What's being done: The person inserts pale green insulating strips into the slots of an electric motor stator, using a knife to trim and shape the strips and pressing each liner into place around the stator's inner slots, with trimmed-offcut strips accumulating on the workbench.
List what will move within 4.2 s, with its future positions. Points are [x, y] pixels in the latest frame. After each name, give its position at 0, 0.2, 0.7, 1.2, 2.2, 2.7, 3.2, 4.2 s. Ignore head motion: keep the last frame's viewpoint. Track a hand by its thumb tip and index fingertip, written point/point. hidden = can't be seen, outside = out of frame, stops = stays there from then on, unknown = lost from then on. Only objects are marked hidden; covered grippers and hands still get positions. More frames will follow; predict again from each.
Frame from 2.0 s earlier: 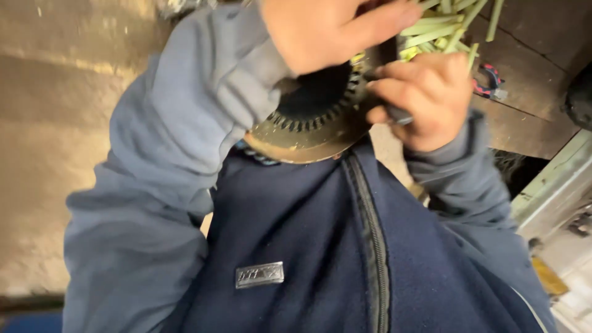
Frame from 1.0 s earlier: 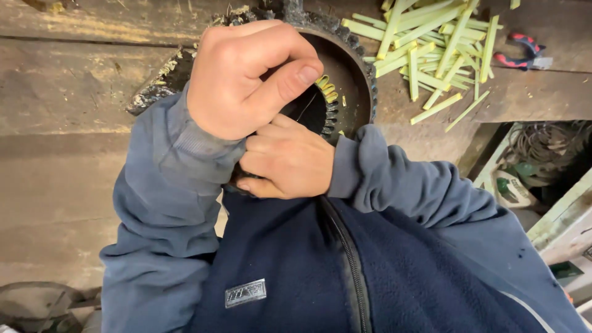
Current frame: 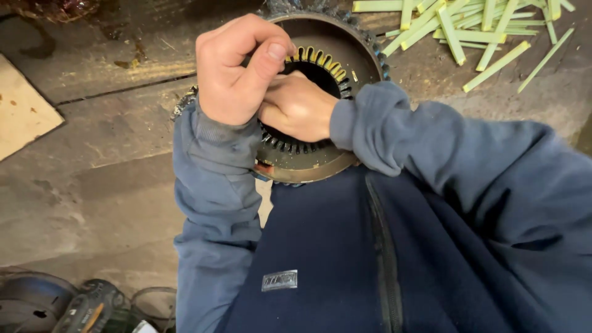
knife with steel blade: hidden hidden hidden [326, 116] [367, 104] [364, 110] hidden hidden
left hand: [281, 41]/[279, 52] [281, 43]/[281, 51] [283, 45]/[282, 51] [282, 52]/[281, 55] [359, 132]/[392, 92] [366, 142]/[392, 114] [301, 86]/[300, 51] [293, 86]/[297, 78]
right hand: [261, 111]/[262, 111] [267, 133]/[277, 132] [265, 122]/[277, 124] [304, 205]/[334, 188] [413, 202]/[419, 182] [411, 199]/[402, 180] [332, 98]/[347, 101] unknown

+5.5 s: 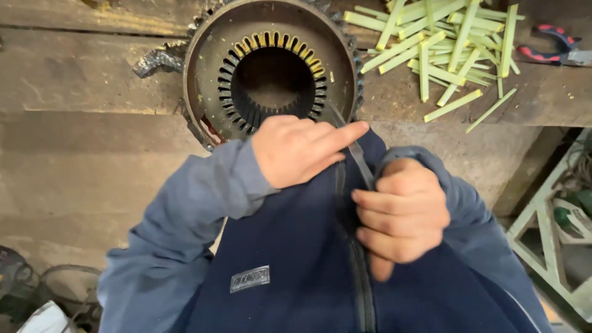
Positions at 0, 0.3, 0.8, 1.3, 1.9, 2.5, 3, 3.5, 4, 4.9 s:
knife with steel blade: [357, 155] [335, 131] [326, 123] [318, 119] [296, 106] [324, 118] [335, 130] [336, 123] hidden hidden
left hand: [339, 156]/[366, 121] [334, 149]/[351, 105] [330, 148]/[340, 100] [329, 147]/[335, 97] [320, 137]/[324, 92] [318, 129]/[332, 92] [318, 133]/[342, 102] [317, 126]/[339, 96] [243, 91]/[243, 80] [202, 104]/[209, 98]
right hand: [386, 277]/[366, 232] [341, 247]/[324, 199] [333, 239]/[318, 195] [325, 233]/[313, 192] [296, 224]/[286, 180] [309, 243]/[297, 193] [326, 227]/[329, 201] [311, 216]/[335, 191] [246, 94]/[258, 92] [270, 117]/[289, 102]

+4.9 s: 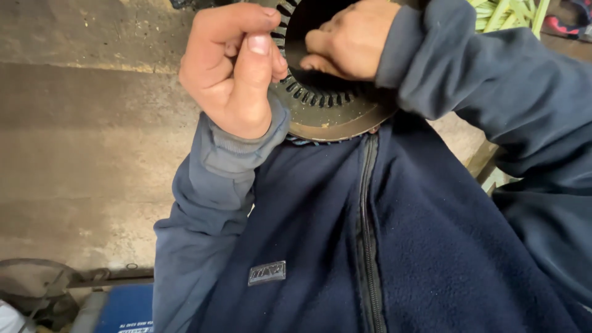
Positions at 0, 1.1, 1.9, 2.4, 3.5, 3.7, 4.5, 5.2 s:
knife with steel blade: hidden hidden hidden hidden hidden hidden [450, 6] [426, 14]
left hand: [253, 36]/[259, 28] [402, 18]/[411, 1] [387, 14]/outside outside outside outside [395, 11]/outside [349, 38]/[344, 30]
right hand: [305, 69]/[326, 52] outside/[479, 10] outside [311, 108]/[335, 94] [474, 110]/[475, 83] outside/[567, 50] outside outside

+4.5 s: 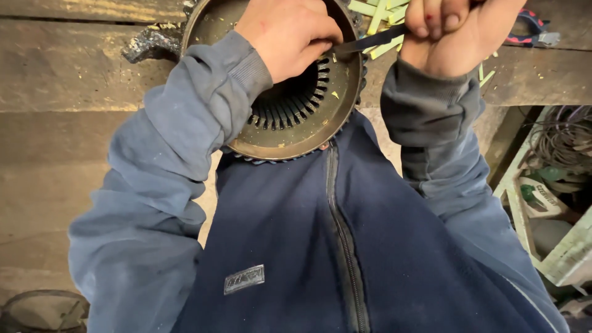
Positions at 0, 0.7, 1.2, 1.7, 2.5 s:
knife with steel blade: [384, 37] [339, 50] hidden hidden [440, 81]
left hand: [328, 47]/[337, 37] [300, 70]/[295, 65] [317, 71]/[304, 71] [414, 79]/[460, 52] [342, 123]/[359, 84]
right hand: outside/[464, 14] outside/[388, 34] [487, 41]/[423, 67] outside/[586, 110] outside/[500, 151]

